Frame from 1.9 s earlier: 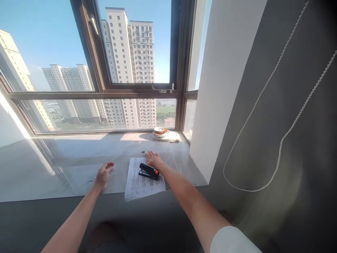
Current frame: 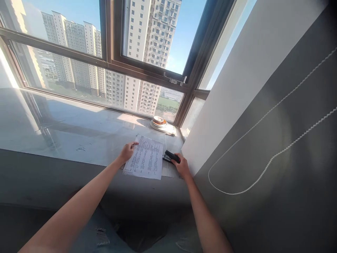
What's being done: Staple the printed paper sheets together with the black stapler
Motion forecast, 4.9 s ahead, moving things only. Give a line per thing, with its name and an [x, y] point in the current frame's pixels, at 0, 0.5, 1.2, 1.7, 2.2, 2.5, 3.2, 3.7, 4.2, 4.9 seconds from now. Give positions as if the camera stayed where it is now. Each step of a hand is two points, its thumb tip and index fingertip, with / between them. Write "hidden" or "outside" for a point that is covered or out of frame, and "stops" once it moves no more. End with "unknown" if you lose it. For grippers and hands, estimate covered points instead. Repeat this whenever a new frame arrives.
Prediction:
black stapler: [172, 157] [170, 159] [166, 161] [168, 158] [166, 158] [168, 157] [175, 155] [175, 156] [176, 153] [151, 153]
printed paper sheets: [145, 158] [146, 156] [146, 157] [147, 156] [149, 156] stops
left hand: [137, 146]/[139, 144] [137, 146]/[139, 143] [136, 146]/[140, 143] [136, 147]/[140, 144] [138, 148]/[141, 145] [136, 148]/[141, 145] [142, 153]/[145, 153] [144, 154]/[147, 153] [144, 156]/[146, 151] [139, 153]/[143, 147]
right hand: [173, 159]/[172, 155] [171, 162]/[169, 157] [167, 162]/[163, 154] [170, 160]/[167, 152] [170, 162]/[161, 155] [172, 160]/[168, 150] [177, 159]/[178, 153] [176, 159]/[178, 154] [177, 155]/[180, 151] [152, 155]/[153, 151]

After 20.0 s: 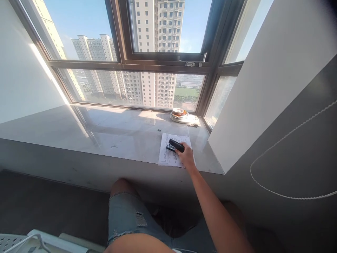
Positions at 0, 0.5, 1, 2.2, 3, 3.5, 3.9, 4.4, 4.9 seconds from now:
black stapler: [176, 146] [176, 146] [176, 146] [174, 146] [175, 146] [174, 144] [175, 144] [175, 144] [167, 142]
right hand: [176, 149]/[177, 146] [176, 149]/[178, 146] [177, 149]/[178, 146] [176, 149]/[178, 145] [177, 149]/[178, 145] [176, 145]/[176, 143] [185, 140]/[180, 141] [182, 140]/[178, 141] [170, 145]/[162, 143]

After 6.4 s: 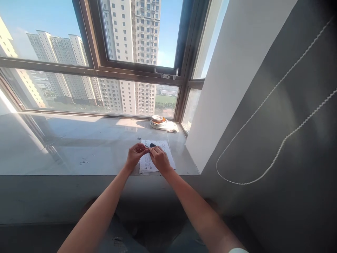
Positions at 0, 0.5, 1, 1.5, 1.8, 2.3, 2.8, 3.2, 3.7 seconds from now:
black stapler: [154, 149] [156, 152] [156, 152] [156, 151] [156, 152] [155, 152] [156, 152] [154, 152] [157, 159]
printed paper sheets: [155, 156] [155, 156] [155, 156] [155, 156] [155, 158] [156, 159] [161, 160] stops
left hand: [148, 151]/[145, 147] [135, 139]/[136, 139] [137, 144]/[139, 145] [141, 147]/[143, 148] [145, 150]/[147, 148] [145, 151]/[147, 150] [144, 152]/[146, 149] [147, 157]/[149, 147] [132, 154]/[135, 152]
right hand: [150, 152]/[145, 149] [176, 144]/[175, 143] [176, 147]/[174, 146] [157, 154]/[155, 147] [159, 154]/[156, 148] [159, 154]/[155, 148] [159, 154]/[155, 148] [158, 154]/[155, 147] [160, 162]/[158, 152]

